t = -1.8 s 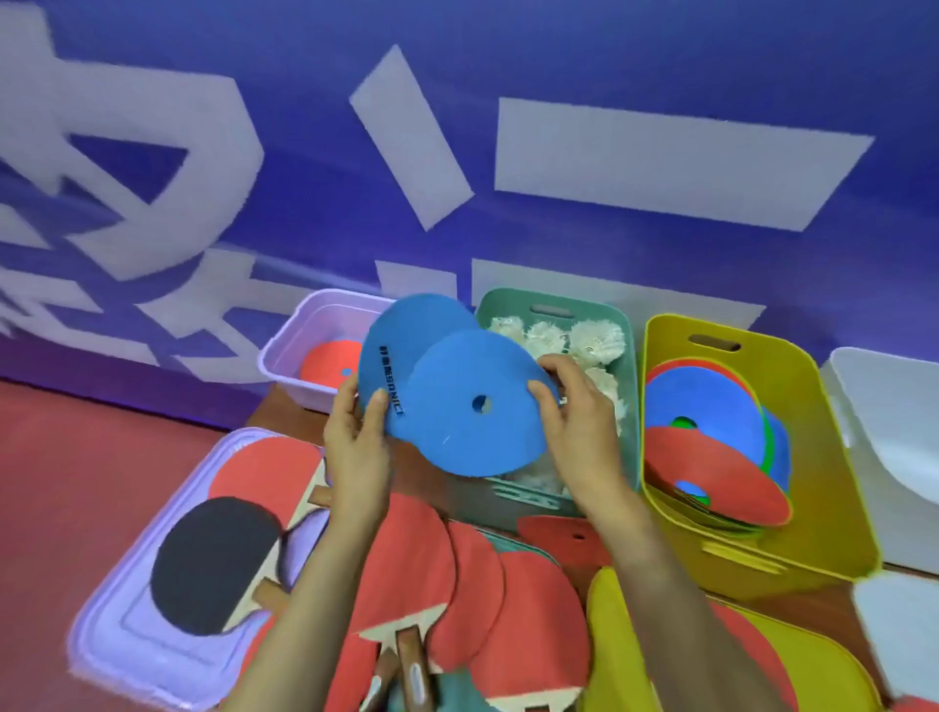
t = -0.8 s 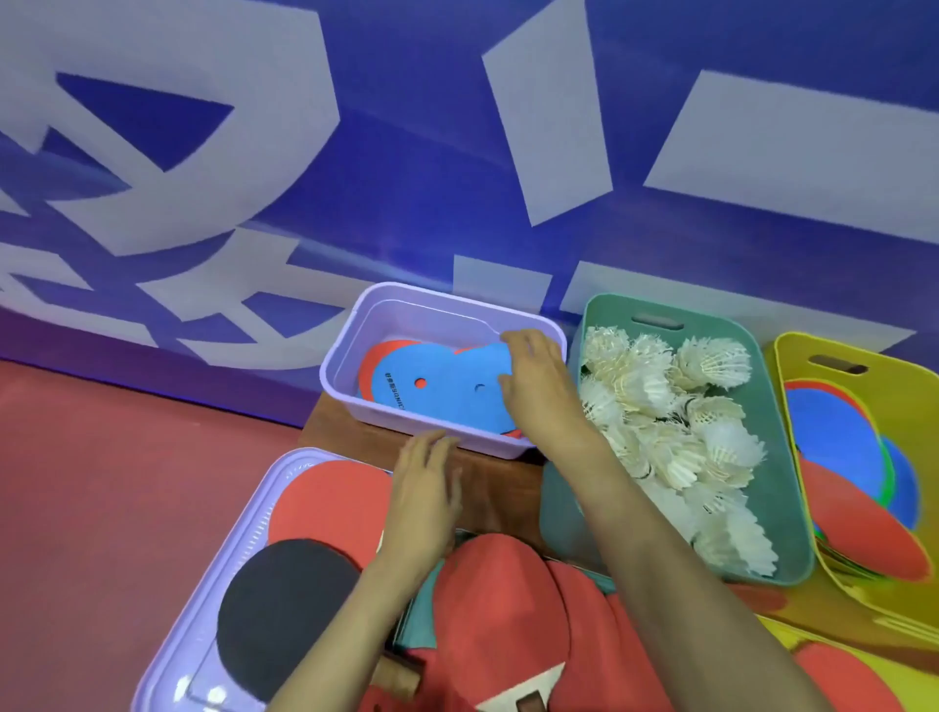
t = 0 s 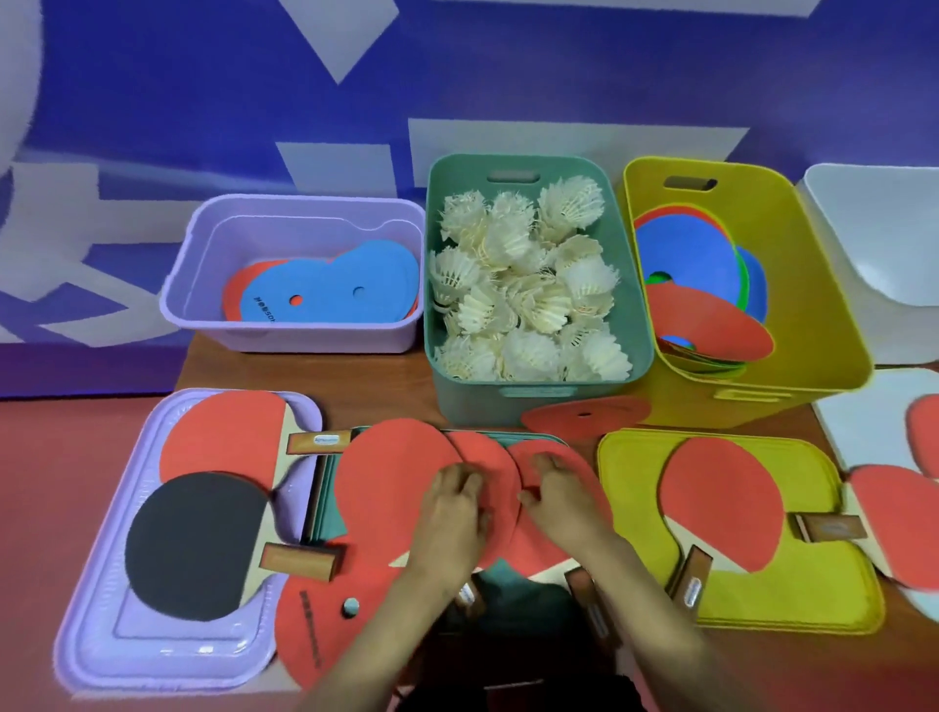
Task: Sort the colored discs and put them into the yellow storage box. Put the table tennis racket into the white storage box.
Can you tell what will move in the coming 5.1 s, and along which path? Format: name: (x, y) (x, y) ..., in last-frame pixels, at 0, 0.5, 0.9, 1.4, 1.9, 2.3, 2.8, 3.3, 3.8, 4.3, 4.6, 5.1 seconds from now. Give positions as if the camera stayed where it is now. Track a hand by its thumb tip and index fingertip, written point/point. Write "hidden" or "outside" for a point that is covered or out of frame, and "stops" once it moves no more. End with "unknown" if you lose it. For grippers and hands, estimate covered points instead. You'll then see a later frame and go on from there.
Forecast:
red flat disc: (585, 415) (588, 416) (726, 448) outside (910, 426) (914, 430) (894, 440) (841, 338) (458, 293) (308, 252) (315, 291) (315, 291)
left hand: (478, 513)/(484, 478) (557, 449)/(543, 424) (698, 470)/(705, 464) (904, 408)/(916, 413) (898, 409)/(899, 410) (908, 436)/(925, 415) (921, 449)/outside (885, 390)/(897, 342) (420, 337)/(386, 294) (258, 299)/(233, 249) (270, 350)/(265, 319) (291, 537)/(260, 538)
right hand: (526, 489)/(532, 454) (613, 432)/(639, 408) (710, 459)/(735, 423) outside outside outside outside outside (562, 292)/(543, 249) (357, 246)/(336, 218) (322, 315)/(313, 293) (322, 447)/(310, 425)

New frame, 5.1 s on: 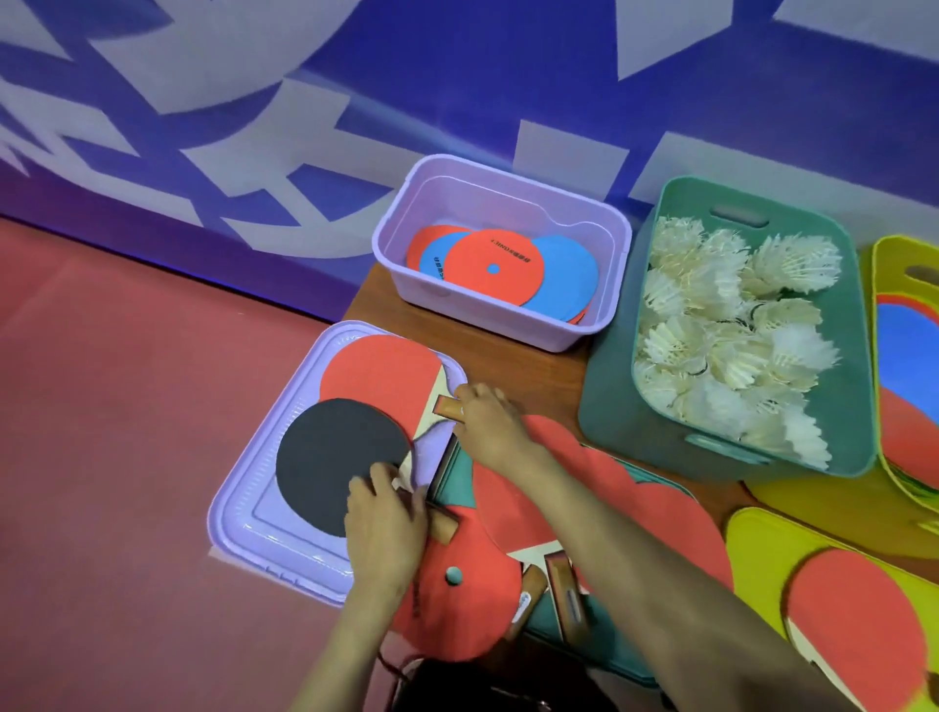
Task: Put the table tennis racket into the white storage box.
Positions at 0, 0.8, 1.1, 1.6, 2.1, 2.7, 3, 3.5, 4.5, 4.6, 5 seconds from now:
black and red table tennis racket: (345, 464) (325, 434) (346, 407) (505, 307) outside outside outside outside outside stops
red table tennis racket: (387, 382) (399, 375) (406, 347) (640, 265) outside outside outside outside outside stops
left hand: (421, 491)/(393, 481) (404, 464)/(372, 482) (400, 462)/(355, 444) (579, 454)/(552, 399) outside outside outside outside outside outside outside
right hand: (468, 419)/(459, 394) (472, 398)/(464, 367) (489, 399)/(485, 354) (720, 378)/(744, 333) outside outside outside outside outside outside outside

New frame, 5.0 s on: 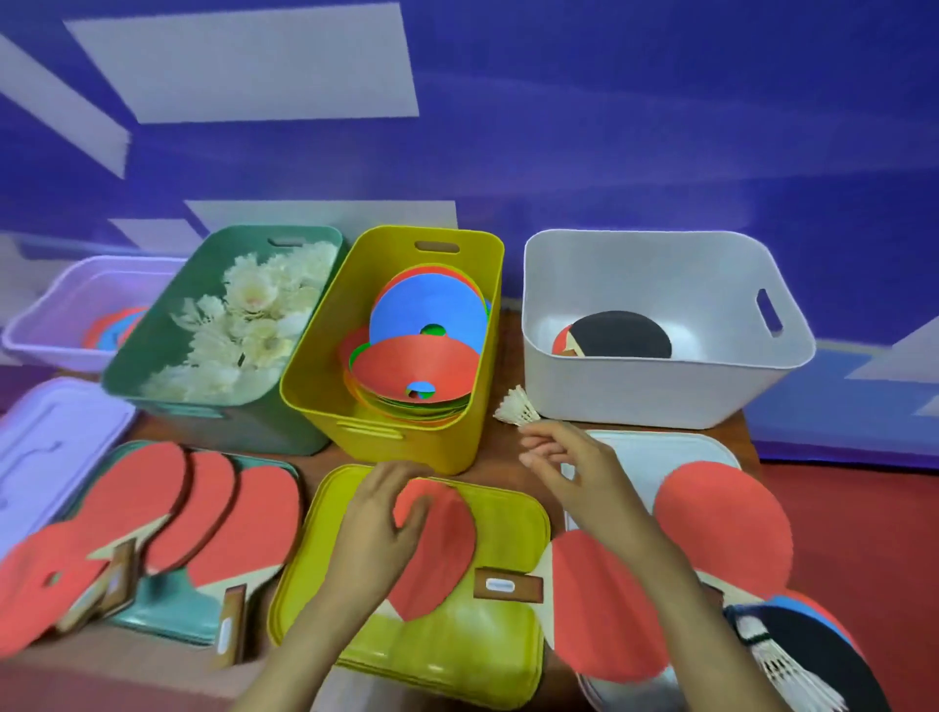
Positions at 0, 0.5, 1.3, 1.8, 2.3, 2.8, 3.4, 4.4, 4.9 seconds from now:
red table tennis racket: (428, 546) (414, 546) (405, 549) (430, 521) (500, 437) (557, 311) (593, 278) (616, 330) (616, 330)
red table tennis racket: (602, 605) (610, 599) (603, 594) (608, 573) (693, 406) (690, 301) (648, 316) (691, 345) hidden
left hand: (429, 499)/(437, 473) (371, 611)/(350, 558) (350, 617)/(341, 574) (370, 609)/(351, 592) (452, 552)/(427, 524) (521, 375)/(504, 336) (565, 315)/(551, 282) (613, 304)/(616, 277) (642, 524)/(641, 497)
right hand: (522, 458)/(514, 434) (461, 558)/(474, 532) (486, 562)/(482, 566) (492, 557)/(492, 554) (564, 517)/(574, 484) (711, 339)/(701, 346) (723, 294)/(708, 295) (707, 308)/(700, 294) (719, 508)/(725, 480)

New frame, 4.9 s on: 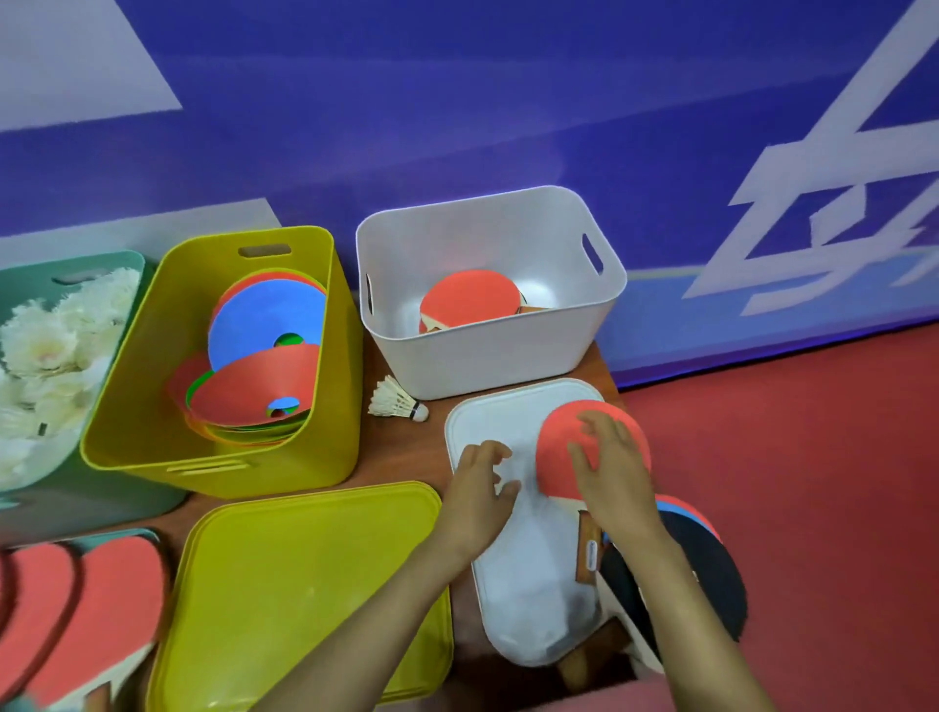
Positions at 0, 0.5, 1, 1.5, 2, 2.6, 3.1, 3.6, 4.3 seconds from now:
white shuttlecock: (645, 568) (645, 568) (647, 543) (503, 450) (478, 431) (84, 401) outside hidden hidden
white shuttlecock: (396, 401) (396, 401) (396, 401) (400, 398) (420, 431) outside outside outside (24, 379)
left hand: (515, 479)/(511, 454) (600, 526)/(575, 523) (588, 539)/(577, 531) (415, 436)/(402, 398) (412, 441)/(417, 426) outside outside outside outside
right hand: (576, 443)/(579, 416) (646, 523)/(665, 503) (636, 546)/(641, 525) (487, 460)/(492, 432) (460, 434)/(471, 411) (76, 402)/(94, 365) outside/(1, 348) (7, 389)/(42, 357) (6, 383)/(33, 345)

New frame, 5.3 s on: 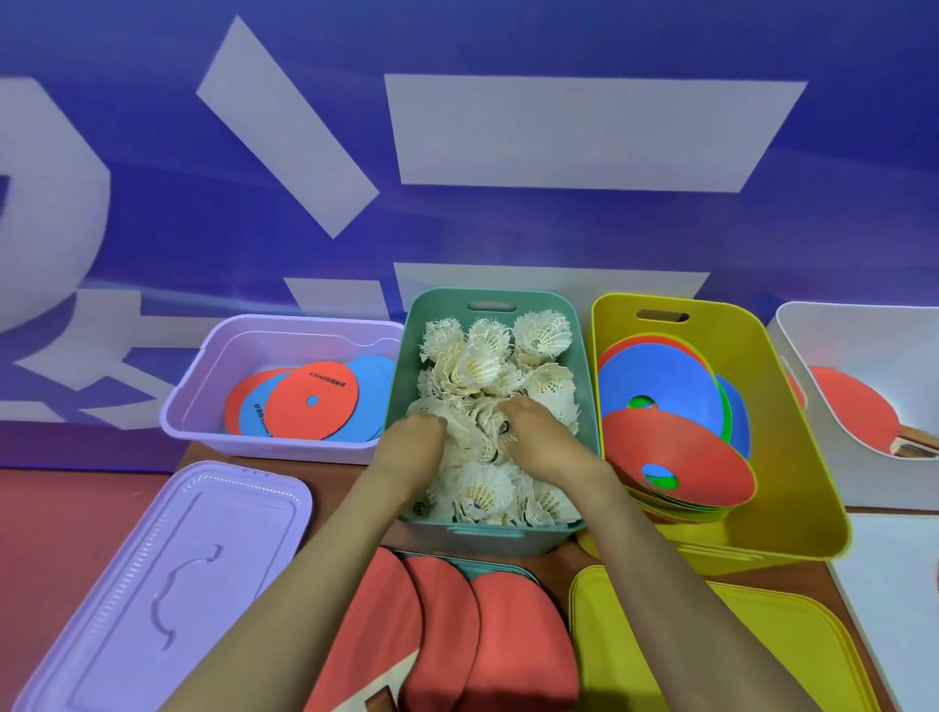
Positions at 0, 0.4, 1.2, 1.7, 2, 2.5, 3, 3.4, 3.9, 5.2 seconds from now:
black table tennis racket: outside outside outside outside outside outside (910, 650) (919, 611) (925, 504) (882, 354)
red table tennis racket: outside outside outside outside outside outside outside outside outside (852, 424)
left hand: (420, 435)/(434, 431) (445, 431)/(447, 399) outside outside outside outside outside outside outside/(933, 626) (879, 396)/(875, 386)
right hand: (516, 438)/(500, 396) (504, 436)/(499, 382) outside outside outside outside outside outside outside outside

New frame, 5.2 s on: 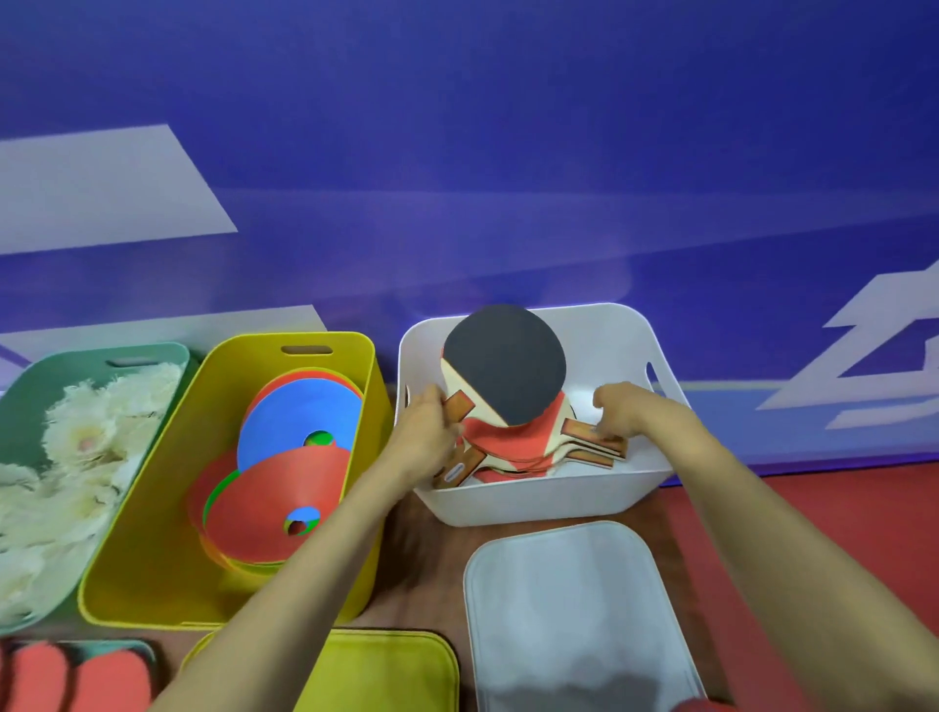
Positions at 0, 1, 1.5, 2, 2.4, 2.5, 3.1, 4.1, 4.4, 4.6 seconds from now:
black table tennis racket: (502, 367) (520, 409) (520, 409) (520, 409) (520, 409) (520, 409) (520, 409) hidden hidden hidden
red table tennis racket: (525, 435) (579, 433) (579, 433) (579, 433) (579, 433) (579, 433) (579, 433) hidden hidden hidden
blue flat disc: outside outside outside outside (437, 669) (375, 670) outside outside outside outside
red flat disc: (701, 706) (701, 706) (696, 706) (657, 684) (410, 610) (345, 608) outside outside outside outside
left hand: (459, 418)/(451, 409) (577, 516)/(585, 480) outside/(627, 683) outside (402, 697)/(401, 705) (332, 706)/outside outside outside outside outside
right hand: (600, 427)/(601, 409) (647, 486)/(637, 460) outside/(725, 687) outside/(678, 695) (451, 634)/(446, 570) (382, 632)/(371, 564) outside outside outside outside

